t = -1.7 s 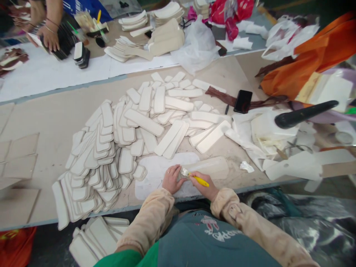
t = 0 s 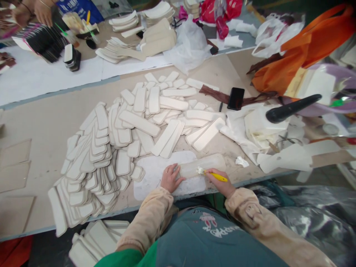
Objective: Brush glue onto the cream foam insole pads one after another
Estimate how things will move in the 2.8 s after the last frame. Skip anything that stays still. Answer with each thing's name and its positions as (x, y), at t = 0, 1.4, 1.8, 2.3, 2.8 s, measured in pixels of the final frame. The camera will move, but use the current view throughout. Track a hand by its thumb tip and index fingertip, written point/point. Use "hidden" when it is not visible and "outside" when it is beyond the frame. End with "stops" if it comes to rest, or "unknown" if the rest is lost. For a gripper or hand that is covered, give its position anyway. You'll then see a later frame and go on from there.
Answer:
yellow-handled glue brush: (214, 175) (207, 176) (221, 176) (213, 176) (199, 185)
right hand: (207, 174)/(205, 176) (208, 175)/(207, 176) (217, 175)/(216, 175) (209, 175)/(206, 175) (199, 184)/(194, 183)

